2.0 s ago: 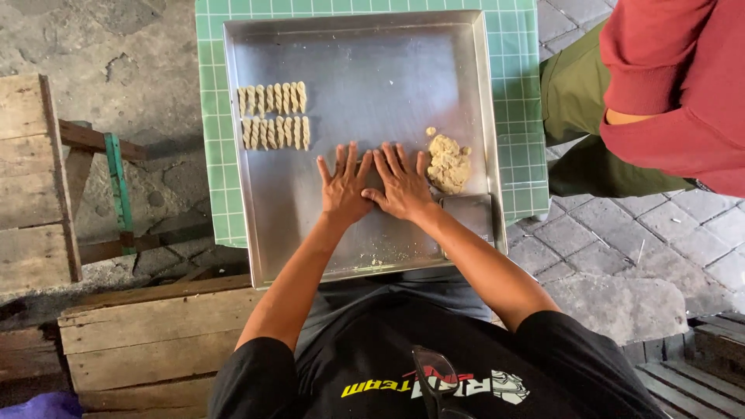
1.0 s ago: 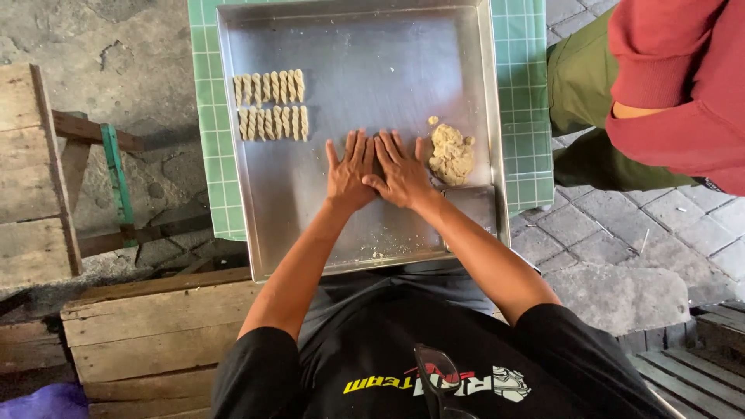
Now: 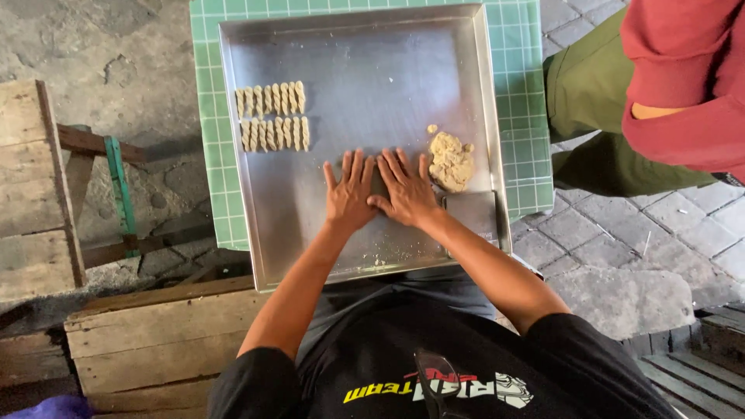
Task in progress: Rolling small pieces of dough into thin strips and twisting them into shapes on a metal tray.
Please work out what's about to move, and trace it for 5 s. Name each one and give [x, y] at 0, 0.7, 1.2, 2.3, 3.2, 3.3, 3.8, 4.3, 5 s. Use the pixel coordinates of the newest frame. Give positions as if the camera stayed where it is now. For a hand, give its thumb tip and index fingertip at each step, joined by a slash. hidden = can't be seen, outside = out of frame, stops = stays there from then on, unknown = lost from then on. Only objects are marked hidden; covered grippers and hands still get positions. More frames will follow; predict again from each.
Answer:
small strip of dough: hidden [375, 174] hidden [365, 182] hidden hidden hidden [380, 163] [360, 182]
left hand: [375, 201]/[371, 159] [381, 219]/[370, 178] [375, 209]/[375, 170] [378, 239]/[346, 206] stops
right hand: [367, 200]/[379, 160] [371, 217]/[383, 172] [370, 208]/[380, 168] [346, 197]/[357, 150] [330, 139]/[352, 99] [336, 174]/[351, 129] [330, 166]/[347, 125] [324, 159]/[343, 118] [324, 188]/[349, 147]

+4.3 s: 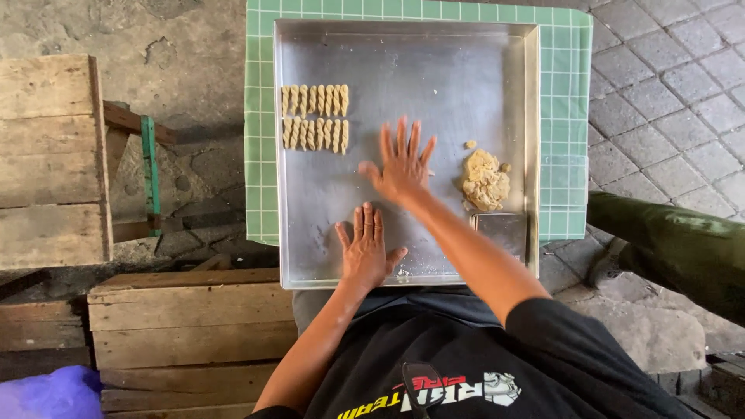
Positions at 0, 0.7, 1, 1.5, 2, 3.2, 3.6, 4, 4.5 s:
small strip of dough: [417, 172] [395, 189] [397, 191] [401, 185] [404, 176] [407, 175] [406, 174] hidden hidden
left hand: [405, 249]/[377, 212] [405, 251]/[377, 212] [409, 245]/[389, 207] [396, 227]/[398, 188] [391, 209]/[395, 170] [398, 207]/[393, 167] [406, 216]/[390, 175] [397, 220]/[395, 184] [389, 218]/[397, 179]
right hand: [362, 162]/[385, 124] [360, 192]/[387, 153] [394, 226]/[405, 180] [388, 234]/[403, 188] [390, 210]/[407, 169] [395, 208]/[416, 167] [400, 213]/[417, 171] [387, 223]/[403, 181] [390, 215]/[405, 178]

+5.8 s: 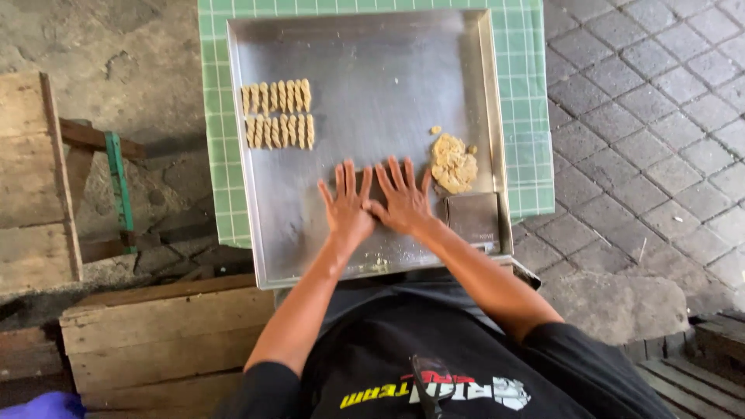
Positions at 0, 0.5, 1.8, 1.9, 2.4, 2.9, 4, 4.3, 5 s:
left hand: [364, 207]/[368, 167] [364, 193]/[370, 155] [362, 205]/[368, 165] [359, 191]/[366, 154] [364, 202]/[358, 158] [334, 199]/[325, 173] [361, 195]/[359, 158] [363, 195]/[358, 158] [361, 214]/[356, 170]
right hand: [366, 205]/[377, 166] [366, 191]/[378, 152] [363, 202]/[377, 166] [361, 190]/[376, 155] [361, 193]/[377, 155] [376, 199]/[389, 161] [354, 193]/[371, 157] [357, 195]/[371, 158] [361, 208]/[372, 168]

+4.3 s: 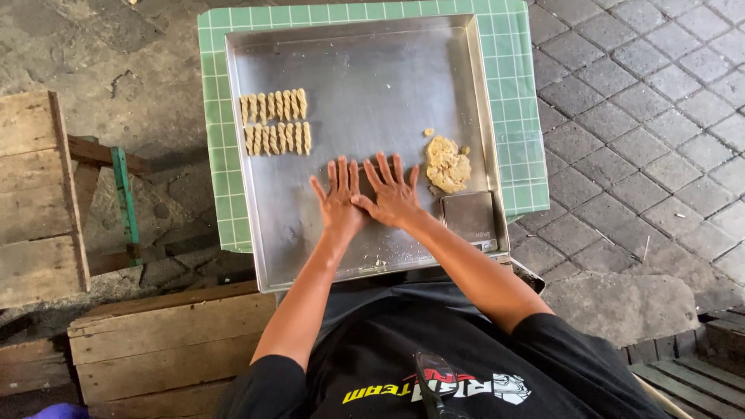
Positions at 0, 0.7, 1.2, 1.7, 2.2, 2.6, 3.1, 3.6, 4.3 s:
small strip of dough: hidden [361, 176] [365, 183] [365, 187] [365, 183] [363, 192] [370, 190] [378, 186] [380, 185]
left hand: [360, 199]/[353, 163] [358, 217]/[351, 174] [362, 216]/[353, 176] [366, 213]/[356, 173] [373, 230]/[360, 189] [378, 230]/[360, 199] [368, 191]/[364, 192] [379, 178]/[380, 172] [385, 176]/[383, 160]
right hand: [353, 198]/[365, 162] [357, 211]/[367, 172] [357, 213]/[371, 172] [361, 213]/[371, 171] [372, 227]/[382, 185] [382, 239]/[390, 199] [397, 236]/[402, 210] [391, 177]/[393, 164] [390, 182]/[387, 177]

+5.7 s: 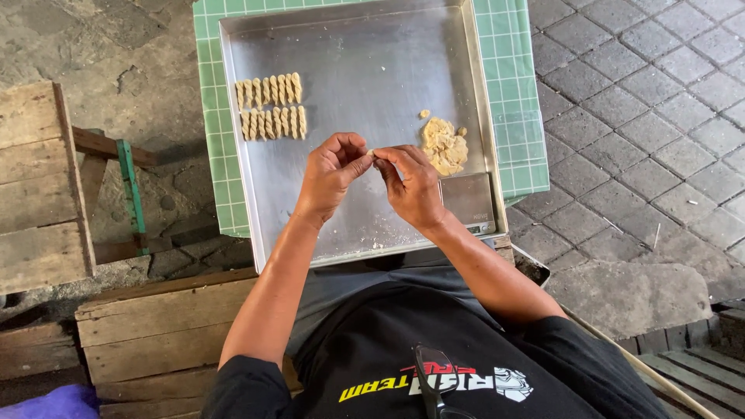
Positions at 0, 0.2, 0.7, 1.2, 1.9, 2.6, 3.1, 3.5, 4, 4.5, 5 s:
small strip of dough: [372, 157] [371, 157] [369, 162] [367, 169] [367, 161] [363, 174] stops
left hand: [374, 158]/[365, 145] [371, 160]/[364, 146] [365, 161]/[364, 146] [366, 164]/[365, 152] [366, 161]/[361, 145] [358, 160]/[354, 146] stops
right hand: [376, 161]/[374, 154] [375, 161]/[372, 156] [372, 164]/[366, 158] [370, 165]/[368, 157] [371, 170]/[367, 164] [367, 175]/[366, 169] [367, 179]/[367, 167] [369, 176]/[370, 169] [359, 181]/[369, 167] [367, 183]/[370, 166] [365, 186]/[363, 168]

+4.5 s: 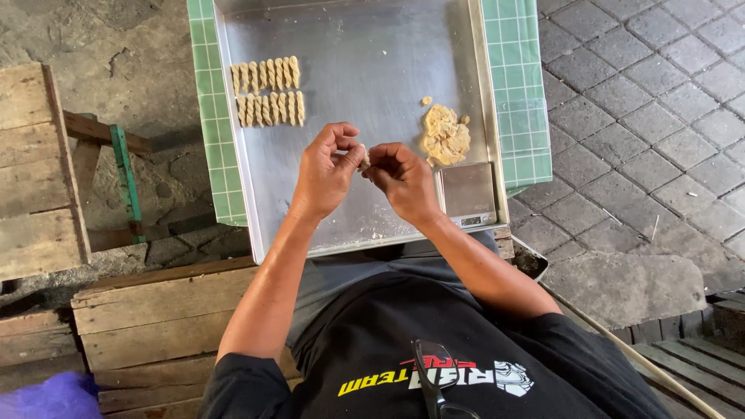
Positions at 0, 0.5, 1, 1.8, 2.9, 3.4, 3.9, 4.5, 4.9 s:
left hand: [360, 148]/[357, 133] [359, 150]/[357, 135] [352, 146]/[350, 135] [354, 148]/[346, 131] [352, 149]/[344, 135] [345, 150]/[335, 138] [342, 154]/[337, 148] [340, 157]/[332, 148] [338, 164]/[329, 154]

